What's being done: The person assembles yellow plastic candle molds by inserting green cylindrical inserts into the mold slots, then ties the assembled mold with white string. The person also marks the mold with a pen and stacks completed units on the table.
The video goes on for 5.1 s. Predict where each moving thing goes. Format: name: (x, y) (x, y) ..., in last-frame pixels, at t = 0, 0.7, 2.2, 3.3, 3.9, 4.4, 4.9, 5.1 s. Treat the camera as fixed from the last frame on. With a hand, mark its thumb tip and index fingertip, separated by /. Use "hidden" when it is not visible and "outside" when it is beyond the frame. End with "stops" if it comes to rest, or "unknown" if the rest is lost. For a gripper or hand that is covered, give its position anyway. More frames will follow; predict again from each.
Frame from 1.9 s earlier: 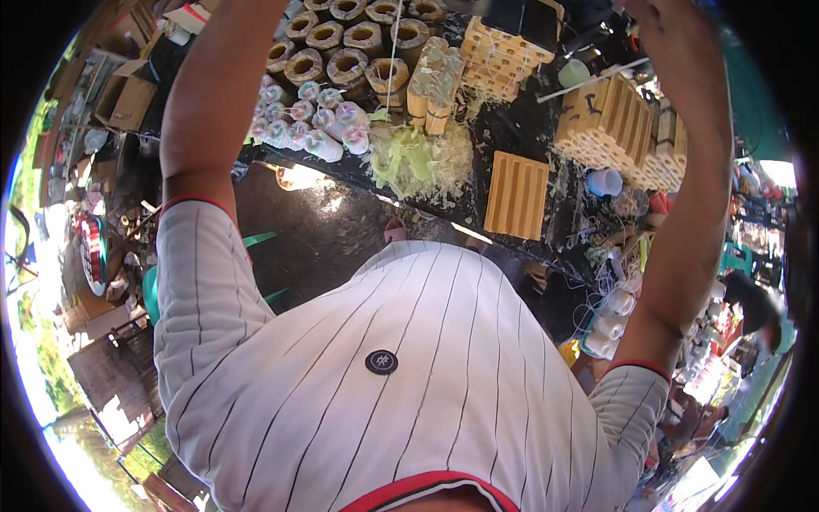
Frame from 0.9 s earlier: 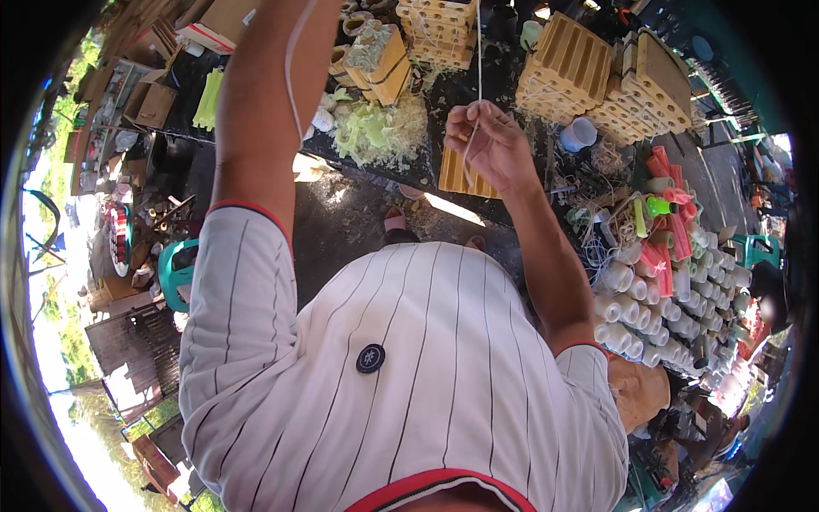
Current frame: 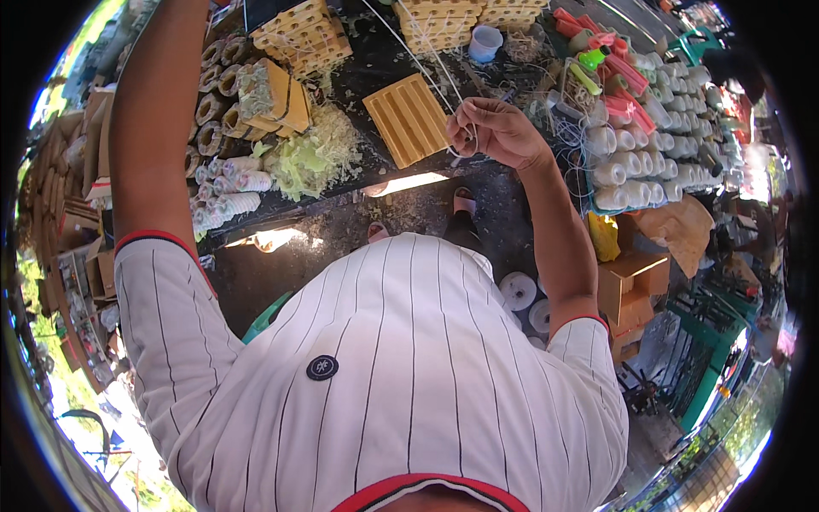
white wick string: (435, 61) (440, 68) (444, 143) (416, 113) (385, 165) (361, 120) (394, 167) (406, 155)
white wick string: (403, 45) (393, 40) hidden hidden (357, 136) (374, 165) (226, 135) (225, 132)
metal knife: hidden (484, 95) (484, 95) (454, 146) (479, 121) (490, 96) stops
left hand: outside outside (438, 149)/(438, 148) (407, 121)/(405, 119) (350, 139)/(349, 138) (351, 126)/(350, 129) (182, 119)/(176, 120) (243, 82)/(210, 72)
right hand: (471, 102)/(466, 121) (478, 116)/(466, 130) (451, 142)/(450, 142) (453, 149)/(446, 155) (473, 119)/(474, 131) (369, 133)/(369, 134) (545, 228)/(549, 228) (514, 211)/(518, 219)

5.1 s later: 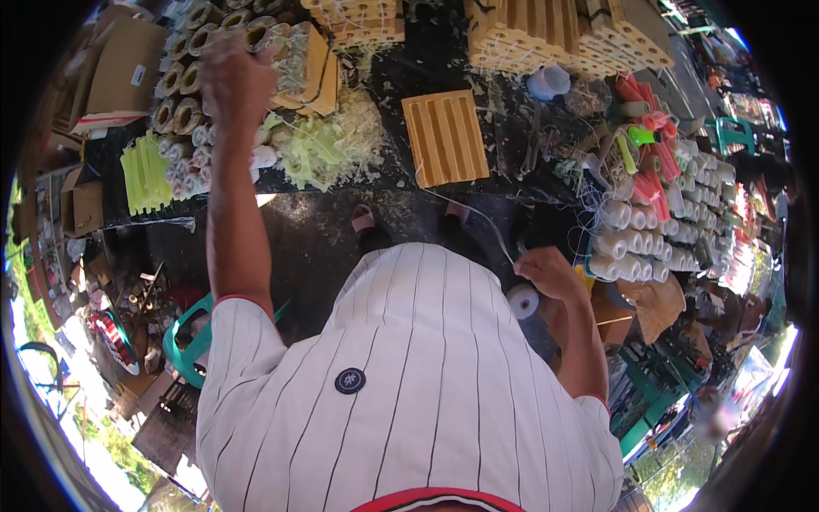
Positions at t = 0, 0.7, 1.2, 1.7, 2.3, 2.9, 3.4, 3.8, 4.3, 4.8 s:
white wick string: (442, 197) (494, 114) (457, 148) (455, 138) (459, 135) (461, 134) stops
left hand: (268, 48)/(230, 26) (459, 55)/(475, 57) (429, 89)/(432, 88) (431, 90)/(439, 90) (429, 84)/(442, 85) (437, 85)/(440, 82) (450, 89)/(435, 78) (455, 92)/(434, 81) (445, 88)/(430, 75) (265, 110)/(262, 113)
right hand: (520, 266)/(521, 272) (493, 162)/(487, 177) (472, 181)/(461, 186) (475, 178)/(463, 184) (456, 193)/(459, 196) (459, 195)/(461, 200) (473, 184)/(481, 190) (472, 185)/(475, 190) (467, 195)/(479, 191) (469, 208)/(479, 199)

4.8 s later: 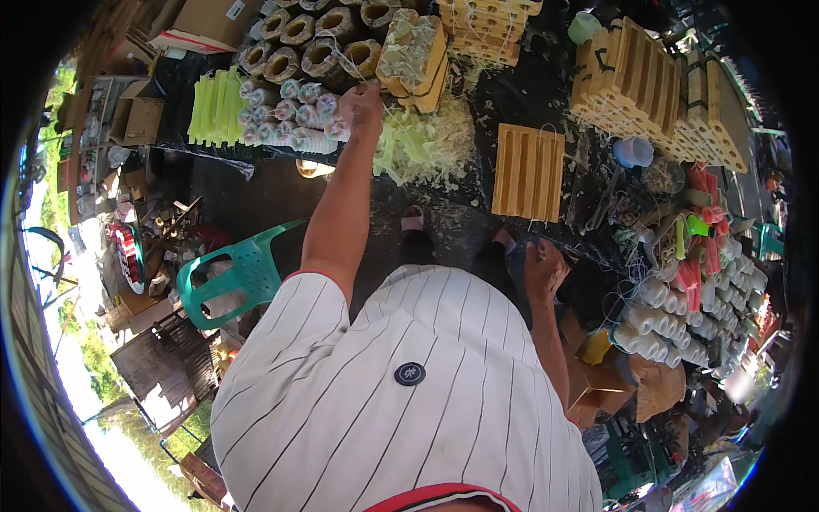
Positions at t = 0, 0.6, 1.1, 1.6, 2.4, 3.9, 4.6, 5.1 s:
white wick string: (346, 61) (511, 265) (600, 275) (553, 215) (523, 178) (531, 173) (537, 177) (537, 177)
left hand: (371, 85)/(367, 87) (461, 211)/(463, 205) (551, 196)/(571, 202) (507, 134)/(524, 139) (510, 126)/(511, 118) (508, 117)/(513, 113) (525, 124)/(523, 102) (527, 121)/(521, 99)
right hand: (530, 247)/(541, 242) (466, 230)/(462, 212) (568, 222)/(547, 224) (535, 230)/(520, 242) (507, 226)/(500, 235) (494, 222)/(498, 223) (511, 225)/(517, 229) (512, 224)/(519, 227)

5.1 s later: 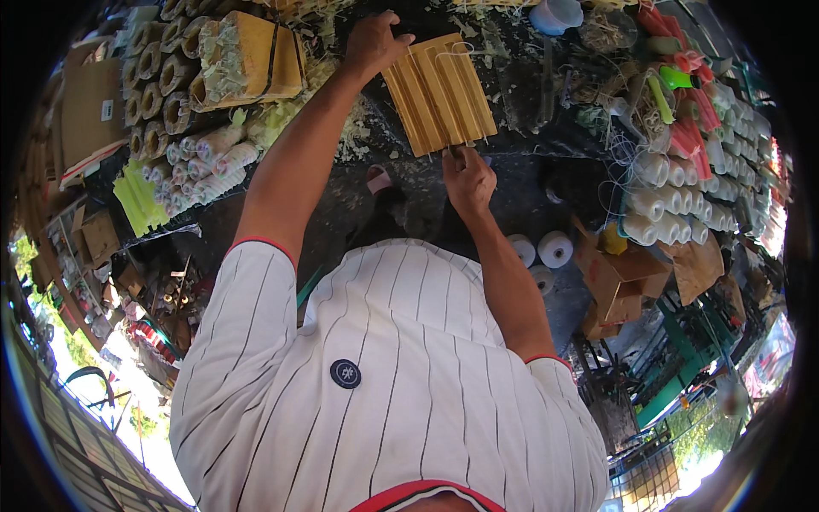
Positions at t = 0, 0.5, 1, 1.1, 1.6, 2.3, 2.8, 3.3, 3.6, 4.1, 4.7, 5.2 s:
left hand: (412, 37)/(395, 18) (458, 53)/(456, 46) (431, 31)/(424, 19) (441, 30)/(435, 18) (436, 30)/(430, 28) (424, 41)/(417, 26) (405, 34)/(397, 18) (400, 54)/(391, 44) (406, 52)/(389, 43) (396, 49)/(384, 42) outside outside
right hand: (449, 155)/(459, 153) (465, 156)/(472, 157) (465, 156)/(473, 155) (468, 155)/(475, 155) (476, 147)/(485, 144) (465, 149)/(476, 149) (468, 162)/(484, 155) (460, 194)/(469, 189) (458, 200)/(467, 192) (462, 204)/(471, 196) (598, 26)/(603, 33) outside/(563, 5)

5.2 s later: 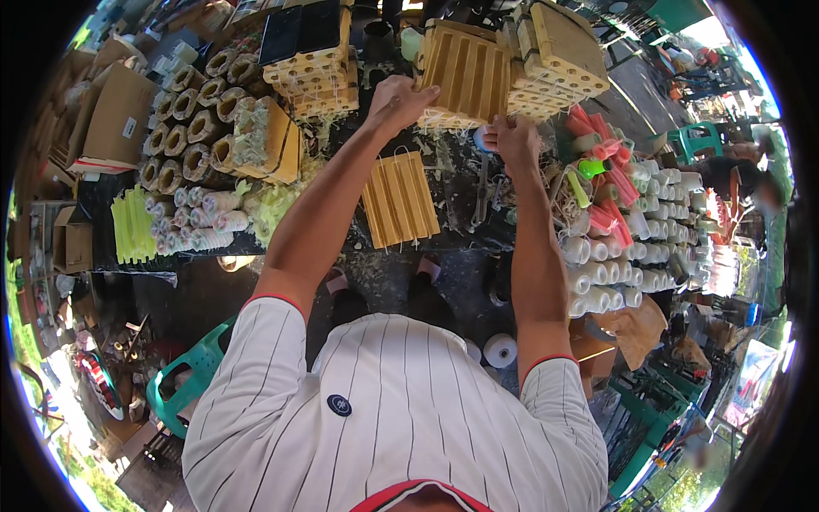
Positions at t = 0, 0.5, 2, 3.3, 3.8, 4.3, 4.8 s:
yellow grooved mold half: (399, 200) (399, 200) (405, 205) (367, 239) (349, 234) (400, 216) (412, 220)
yellow grooved mold half: (466, 74) (516, 225) (396, 192) (361, 229) (341, 226) (400, 206) (413, 211)
white wick string: (420, 195) (420, 195) (404, 147) (401, 195) (380, 199) (438, 195) (446, 203)
white wick string: (390, 201) (390, 201) (375, 158) (378, 192) (366, 192) (435, 202) hidden
black rubber band: hidden hidden hidden hidden (425, 192) (433, 208) (446, 212)
left hand: (431, 90)/(416, 99) (467, 230)/(489, 232) (389, 214)/(375, 213) (344, 266)/(325, 245) (328, 265)/(310, 241) (372, 235)/(368, 215) (380, 234)/(384, 217)
right hand: (498, 112)/(496, 124) (518, 232)/(493, 203) (410, 181)/(434, 186) (513, 168)/(511, 161) (425, 194)/(426, 198) (435, 205)/(433, 210) (451, 194)/(451, 203)

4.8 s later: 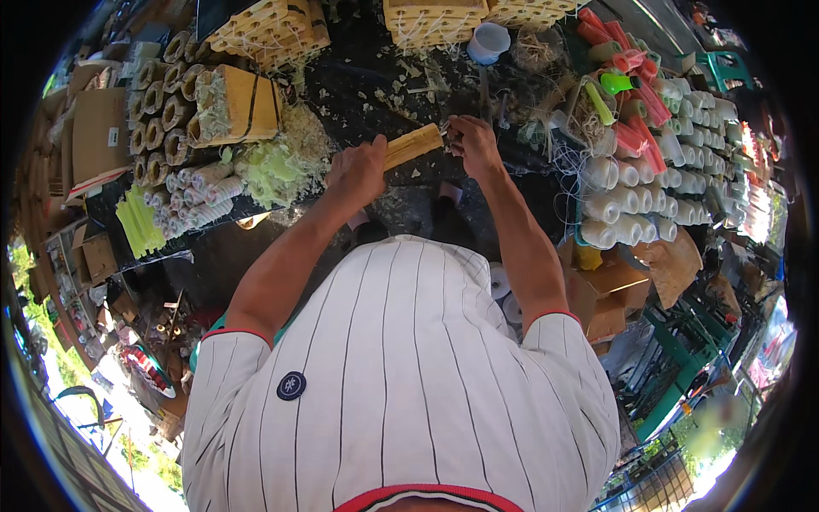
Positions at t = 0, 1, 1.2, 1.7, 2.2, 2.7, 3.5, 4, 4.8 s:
yellow grooved mold half: (407, 151) (409, 147) (408, 144) (385, 167) (370, 192) (343, 217) (338, 212) stops
yellow grooved mold half: (404, 142) (405, 138) (404, 133) (394, 154) (365, 181) (335, 209) (331, 205) stops
white wick string: (443, 128) hidden hidden (375, 79) hidden hidden hidden hidden hidden
black rubber band: (447, 138) (418, 139) (417, 134) (366, 104) hidden hidden hidden hidden hidden
left hand: (375, 170)/(376, 152) (380, 168)/(379, 150) (379, 166)/(377, 146) (337, 179)/(343, 133) (343, 217)/(331, 186) (322, 243)/(308, 223) (322, 240)/(306, 218) (323, 246)/(307, 224) (319, 244)/(307, 226)
right hand: (450, 117)/(451, 128) (475, 125)/(480, 134) (446, 180)/(455, 182) (429, 153)/(406, 156) (518, 88)/(516, 78) (525, 68)/(525, 61) (425, 110)/(421, 96) (427, 135)/(408, 125) (430, 113)/(438, 87)

